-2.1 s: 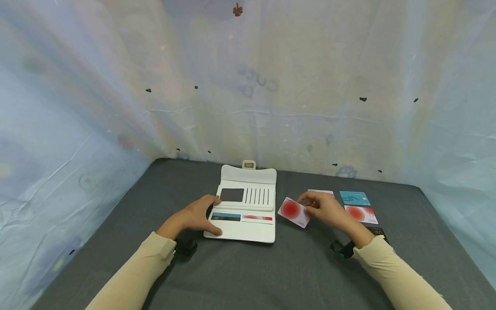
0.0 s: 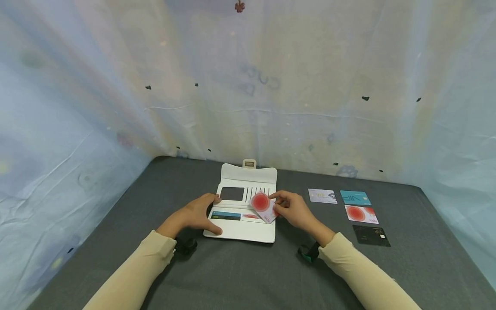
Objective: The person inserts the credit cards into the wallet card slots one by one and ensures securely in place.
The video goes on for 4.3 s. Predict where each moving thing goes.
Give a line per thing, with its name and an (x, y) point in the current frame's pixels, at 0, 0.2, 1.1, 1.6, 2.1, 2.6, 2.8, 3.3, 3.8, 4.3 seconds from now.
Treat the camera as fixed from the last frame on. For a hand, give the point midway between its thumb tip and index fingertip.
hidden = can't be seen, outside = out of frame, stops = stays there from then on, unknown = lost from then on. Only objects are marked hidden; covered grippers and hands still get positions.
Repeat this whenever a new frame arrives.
pale card with red circle: (264, 207) (263, 208) (258, 211) (257, 213) stops
right hand: (268, 204) (267, 205) (261, 209) (259, 212) stops

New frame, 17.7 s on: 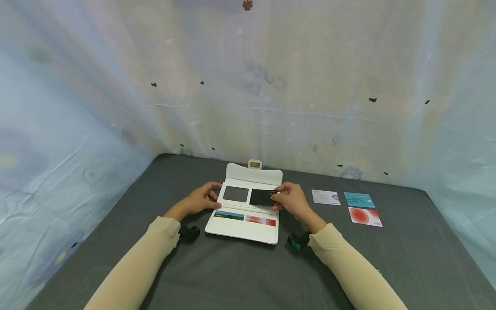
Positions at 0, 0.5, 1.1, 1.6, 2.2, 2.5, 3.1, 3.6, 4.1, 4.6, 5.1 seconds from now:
black credit card: (263, 198) (263, 198) (260, 197) (258, 197) (255, 197) (255, 197) stops
right hand: (270, 195) (267, 195) (261, 195) (258, 195) (257, 197) (256, 198) (253, 199) (250, 199) stops

